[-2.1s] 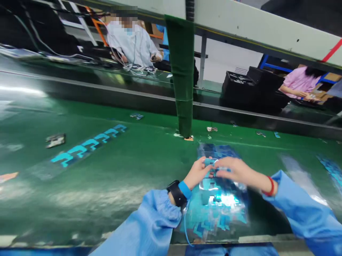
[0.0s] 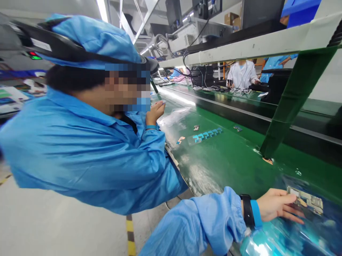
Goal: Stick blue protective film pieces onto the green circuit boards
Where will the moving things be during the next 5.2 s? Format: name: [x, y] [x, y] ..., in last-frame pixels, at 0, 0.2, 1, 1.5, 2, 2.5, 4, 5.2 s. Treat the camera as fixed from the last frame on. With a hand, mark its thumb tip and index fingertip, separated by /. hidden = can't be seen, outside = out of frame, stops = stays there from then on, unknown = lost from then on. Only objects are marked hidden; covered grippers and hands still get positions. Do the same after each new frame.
small circuit board with metal shields: [306, 200] [304, 193] [313, 220] [312, 219] [311, 223] [311, 252] [321, 234] [317, 219]
clear sheet of blue film pieces: [294, 228] [294, 228] [294, 228] [294, 228] [294, 228] [319, 237] [310, 236] [305, 236]
left hand: [299, 199]/[303, 207] [297, 198]/[306, 204] [304, 214]/[317, 224] [304, 212]/[317, 225] [304, 214]/[311, 228] [314, 251]/[306, 245] [318, 227]/[318, 238] [317, 222]/[313, 211]

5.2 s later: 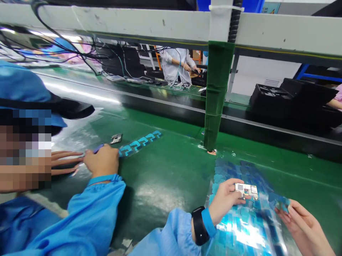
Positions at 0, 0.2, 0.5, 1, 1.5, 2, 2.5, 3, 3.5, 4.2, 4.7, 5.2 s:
small circuit board with metal shields: [246, 191] [247, 193] [251, 195] [252, 197] [253, 199] stops
blue protective film piece: [279, 201] [280, 202] [275, 197] [263, 203] [256, 205] [255, 205] stops
left hand: [246, 195]/[244, 184] [245, 193]/[244, 185] [242, 192]/[248, 187] [242, 193]/[251, 190] [244, 196]/[252, 191] [244, 200]/[253, 193] [243, 200]/[252, 193] [243, 200]/[252, 192] [243, 201]/[252, 193] stops
right hand: [288, 209]/[284, 205] [287, 207]/[284, 204] [290, 205]/[289, 203] [274, 206]/[276, 207] [268, 209]/[270, 210] [267, 209]/[269, 209] [265, 207]/[268, 210] [264, 206]/[267, 209] stops

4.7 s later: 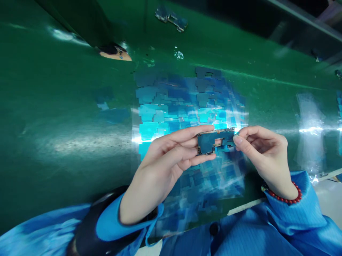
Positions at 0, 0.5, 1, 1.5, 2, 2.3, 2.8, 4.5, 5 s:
small circuit board with metal shields: [216, 141] [215, 141] [215, 141] [213, 140] [213, 140] [212, 140] [213, 138] [298, 51] [298, 51]
blue protective film piece: [216, 139] [216, 140] [215, 140] [213, 139] [213, 139] [212, 139] [213, 136] [298, 50] [298, 50]
left hand: [200, 147]/[215, 128] [202, 147]/[215, 128] [214, 144]/[217, 128] [213, 143]/[215, 127] [214, 143]/[215, 128] [213, 144]/[216, 130] [209, 138]/[213, 128] [190, 136]/[201, 129] [152, 126]/[150, 112]
right hand: [233, 139]/[236, 142] [232, 139]/[236, 142] [233, 140]/[236, 141] [232, 139]/[236, 140] [233, 139]/[237, 140] [233, 138]/[238, 139] [242, 132]/[235, 134] unknown

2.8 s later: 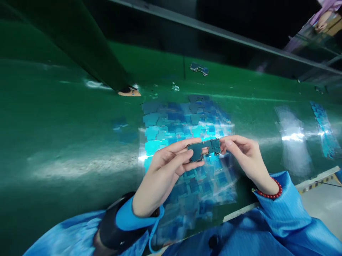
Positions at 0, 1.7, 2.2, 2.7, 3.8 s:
small circuit board with metal shields: [204, 149] [255, 84] stops
blue protective film piece: [204, 148] [255, 83] stops
left hand: [198, 149]/[202, 141] [185, 149]/[193, 143] [156, 144]/[154, 133] [172, 179]/[154, 167] [153, 197]/[153, 184]

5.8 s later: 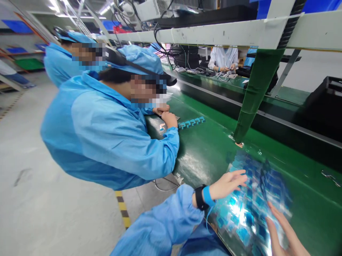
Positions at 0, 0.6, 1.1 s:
clear sheet of blue film pieces: [252, 205] [249, 199] [249, 201]
left hand: [247, 178]/[247, 173] [257, 176]/[251, 173] [259, 179]/[252, 173]
right hand: [268, 223]/[272, 208] [269, 206]/[273, 193] [263, 205]/[261, 198]

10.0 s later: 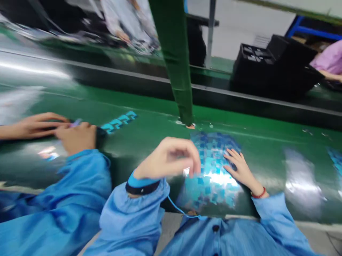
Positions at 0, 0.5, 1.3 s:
left hand: [192, 162]/[186, 162] [204, 148]/[203, 151] [214, 157]/[211, 164]
right hand: [227, 169]/[225, 158] [222, 171]/[218, 164] [222, 171]/[221, 159]

